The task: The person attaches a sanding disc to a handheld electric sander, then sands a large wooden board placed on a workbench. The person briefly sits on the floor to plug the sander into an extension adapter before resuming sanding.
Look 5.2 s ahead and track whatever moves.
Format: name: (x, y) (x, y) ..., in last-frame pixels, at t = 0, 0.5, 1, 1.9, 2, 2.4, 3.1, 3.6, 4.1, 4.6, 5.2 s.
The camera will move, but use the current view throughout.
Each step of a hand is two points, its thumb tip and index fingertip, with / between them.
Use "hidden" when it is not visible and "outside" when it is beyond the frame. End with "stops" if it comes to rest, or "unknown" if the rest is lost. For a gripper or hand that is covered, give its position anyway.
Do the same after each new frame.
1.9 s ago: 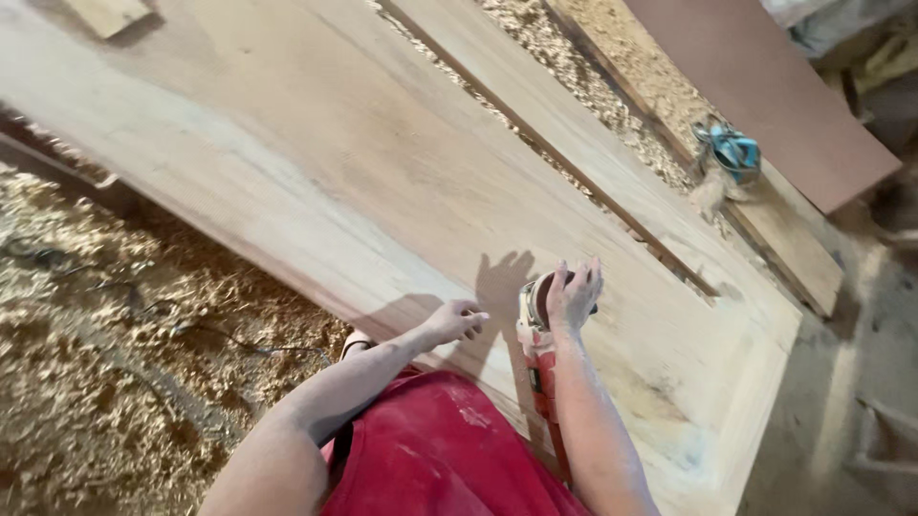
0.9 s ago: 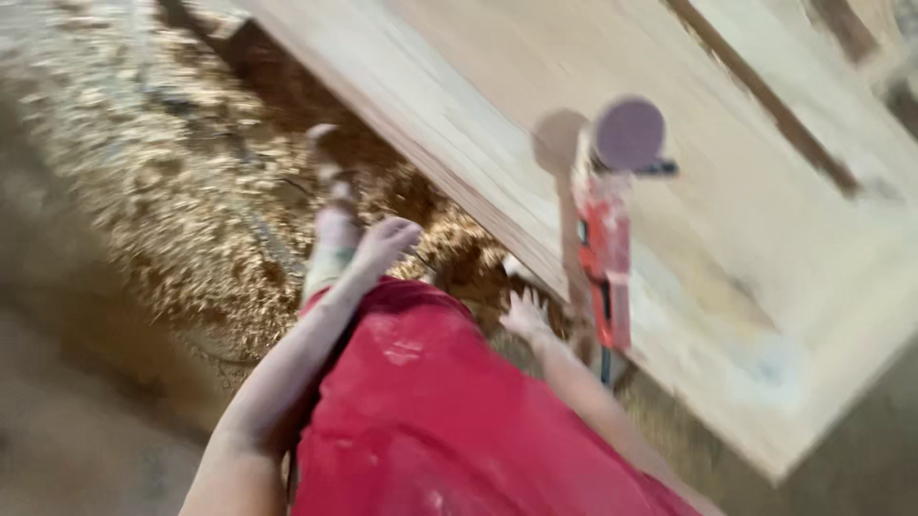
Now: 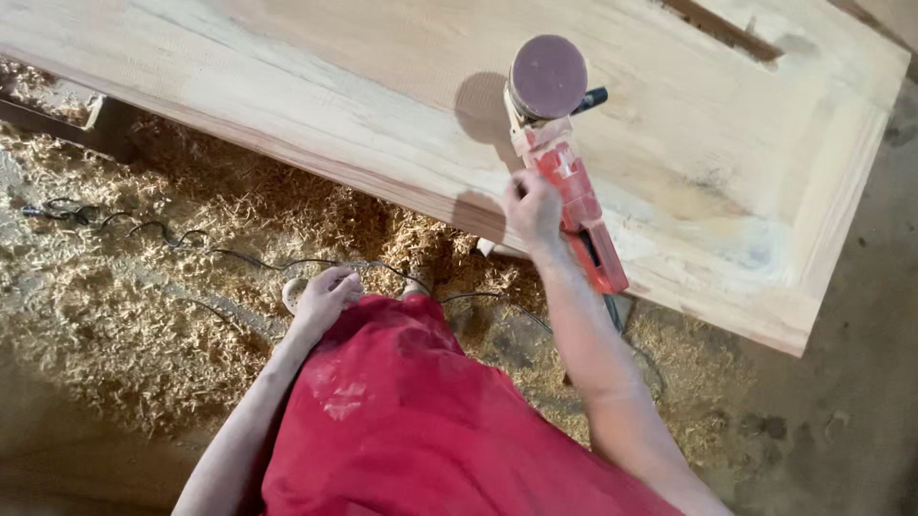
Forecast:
black sander power cord: (273, 265) (273, 265) (273, 265) (273, 265) (273, 265) (273, 265) (385, 285) (252, 379) (286, 485) outside outside
left hand: (353, 276)/(355, 273) (352, 286)/(358, 283) (378, 275)/(380, 273) (388, 253)/(388, 254) (389, 250)/(389, 255) (378, 249)/(377, 255) (396, 251)/(401, 280) (117, 260)/(135, 264) (324, 307)/(321, 314) (365, 318)/(372, 313) outside
right hand: (509, 178)/(515, 180) (543, 122)/(555, 88) (546, 110)/(556, 87) (565, 82)/(579, 59) (564, 76)/(575, 61) (467, 273)/(474, 273) (437, 276)/(432, 272) (547, 374)/(538, 369) (347, 429)/(360, 405) outside outside

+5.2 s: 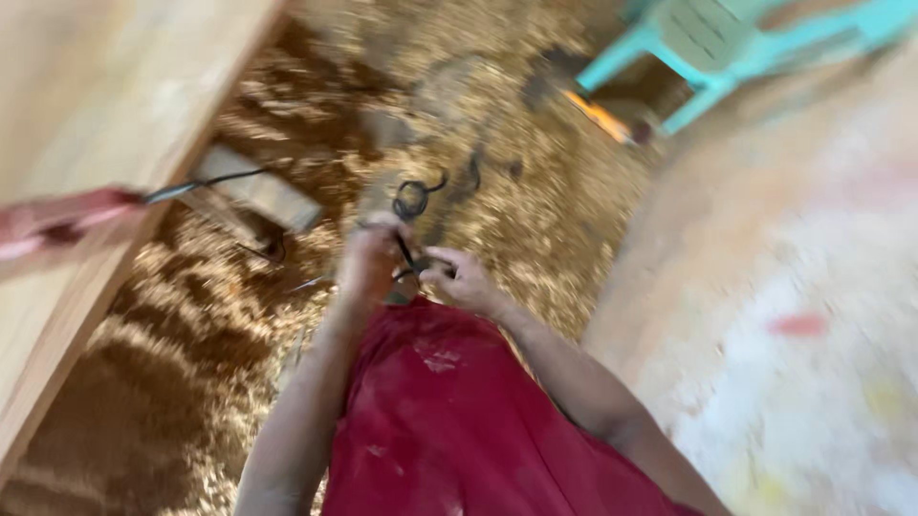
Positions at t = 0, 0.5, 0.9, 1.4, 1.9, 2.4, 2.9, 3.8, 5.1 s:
black sander power cord: (407, 255) outside outside outside outside outside outside outside outside
left hand: (388, 225)/(399, 238) outside outside outside outside outside outside outside/(218, 7) outside
right hand: (417, 280)/(415, 251) (615, 186)/(617, 198) (599, 58)/(599, 61) outside outside outside outside outside outside

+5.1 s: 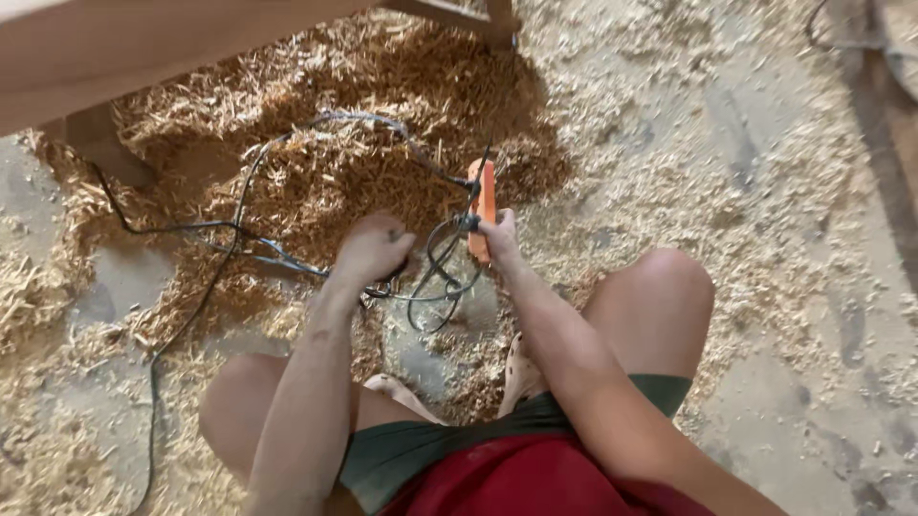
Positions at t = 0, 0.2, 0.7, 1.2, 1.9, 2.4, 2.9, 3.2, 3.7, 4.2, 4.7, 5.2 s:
black sander power cord: (380, 284) (350, 273) (375, 209) (328, 200) (340, 197) (407, 198) (405, 191) (411, 234) (396, 242) (407, 226) (411, 227) (390, 243)
orange power strip: (482, 209) (509, 207) (517, 196) (480, 189) (508, 191) (470, 210) (493, 185) (476, 205) (480, 186) (458, 206) (452, 206) (488, 166)
black plug with thin cable: (468, 186) (468, 186) (492, 185) (449, 179) (277, 105) stops
left hand: (408, 238)/(400, 245) (452, 217)/(453, 207) (470, 194)/(466, 164) (437, 198)/(431, 197) (320, 157)/(322, 150) (370, 167)/(373, 163) (394, 213)/(402, 161) (422, 203)/(429, 177) (403, 201)/(398, 158) (399, 208)/(394, 175) (402, 225)/(400, 208) (394, 201)/(401, 193)
right hand: (472, 215)/(487, 208) (492, 218)/(518, 195) (514, 205)/(517, 161) (483, 174)/(483, 152) (512, 161)/(491, 173) (479, 181)/(441, 191) (492, 167)/(471, 163) (463, 188)/(457, 190) (474, 167)/(459, 169) (445, 209)/(436, 192) (438, 219)/(434, 201) (514, 131)/(470, 145)

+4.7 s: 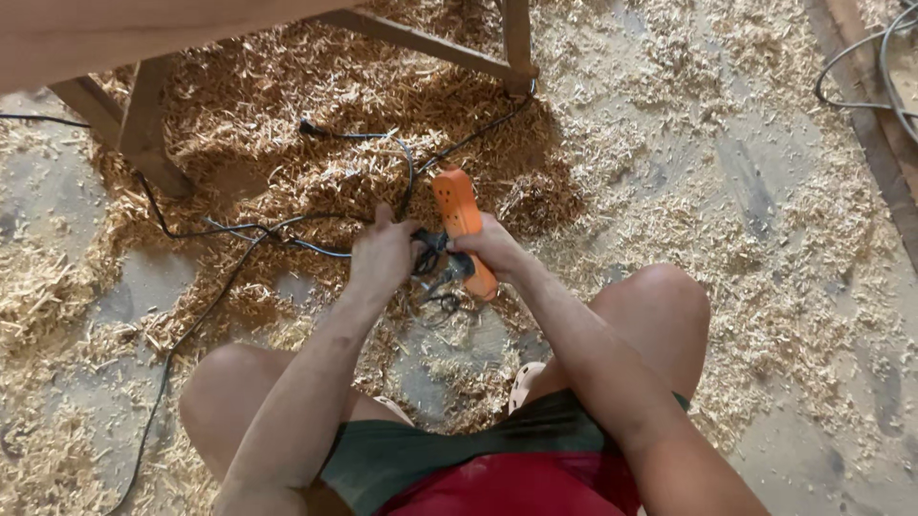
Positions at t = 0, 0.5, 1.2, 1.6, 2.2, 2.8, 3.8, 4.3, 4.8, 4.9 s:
black sander power cord: (425, 252) (402, 264) (449, 230) (449, 228) (422, 230) outside stops
orange power strip: (465, 234) (501, 196) (484, 204) (479, 208) (526, 239) (507, 219) (507, 219) hidden hidden hidden
left hand: (416, 249)/(415, 234) (409, 223)/(417, 218) (451, 230)/(440, 239) (454, 230)/(442, 235) (406, 254)/(393, 233) (424, 337)/(400, 290) outside outside outside outside
right hand: (451, 246)/(448, 229) (527, 165)/(486, 177) (496, 188)/(477, 204) (489, 188)/(471, 203) (511, 207)/(508, 217) (394, 385)/(376, 370) outside outside outside outside

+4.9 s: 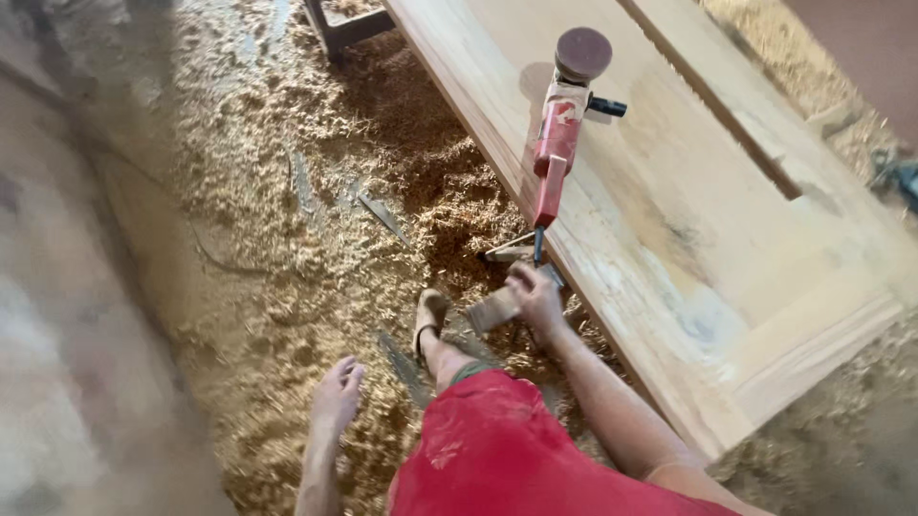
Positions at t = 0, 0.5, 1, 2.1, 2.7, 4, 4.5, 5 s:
red electric sander: (559, 129) (559, 129) (559, 129) (541, 150) (530, 156) (568, 176) (550, 179) (547, 173)
purple sanding disc: (584, 52) (584, 52) (584, 52) (561, 56) (537, 66) hidden hidden hidden
left hand: (361, 367)/(354, 360) (360, 226)/(352, 221) (406, 148)/(409, 141) (579, 117)/(600, 88) (608, 119)/(600, 116) (553, 122)/(558, 125) (541, 136)/(539, 141) (541, 133)/(539, 138)
right hand: (512, 280)/(514, 269) (558, 74)/(612, 53) (540, 124)/(584, 93) (531, 252)/(543, 272) (514, 231)/(501, 230) (522, 247)/(527, 266) (492, 227)/(498, 238) (486, 223)/(489, 237)

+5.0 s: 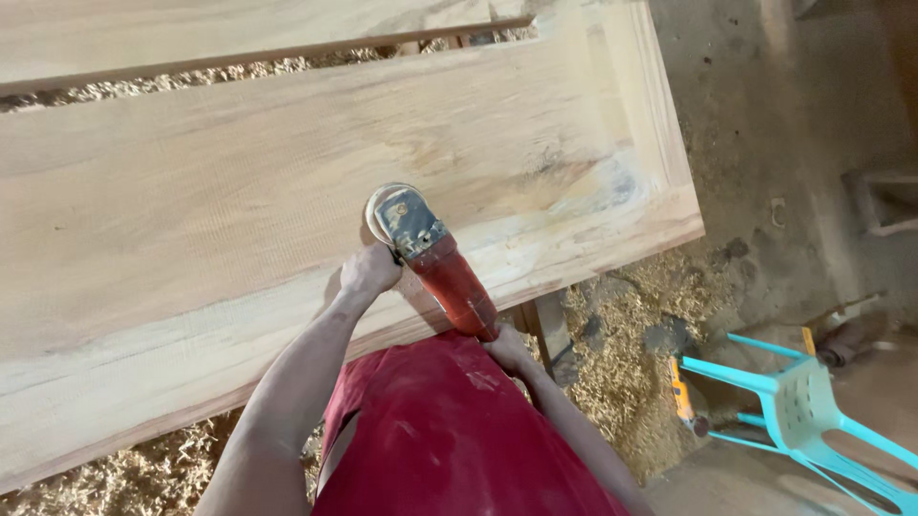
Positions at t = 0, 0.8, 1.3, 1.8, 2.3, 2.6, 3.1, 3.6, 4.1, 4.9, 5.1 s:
red electric sander: (438, 265) (460, 290) (527, 387) (444, 274) (372, 283) (408, 276) (557, 257) (542, 243) (446, 253) (428, 238) (484, 219)
left hand: (396, 263)/(391, 261) (419, 263)/(416, 218) (486, 344)/(488, 339) (406, 248)/(399, 229) (325, 270)/(308, 276) (358, 263)/(348, 267) (517, 233)/(511, 227) (499, 214)/(496, 214) (396, 238)/(389, 240) (377, 231)/(367, 230) (435, 207)/(425, 207)
right hand: (473, 344)/(479, 340) (475, 383)/(490, 382) (485, 447)/(495, 447) (476, 367)/(483, 357) (418, 361)/(430, 349) (448, 360)/(454, 351) (565, 344)/(560, 335) (556, 332)/(554, 330) (490, 339)/(496, 342) (478, 322)/(485, 300) (531, 308)/(522, 289)

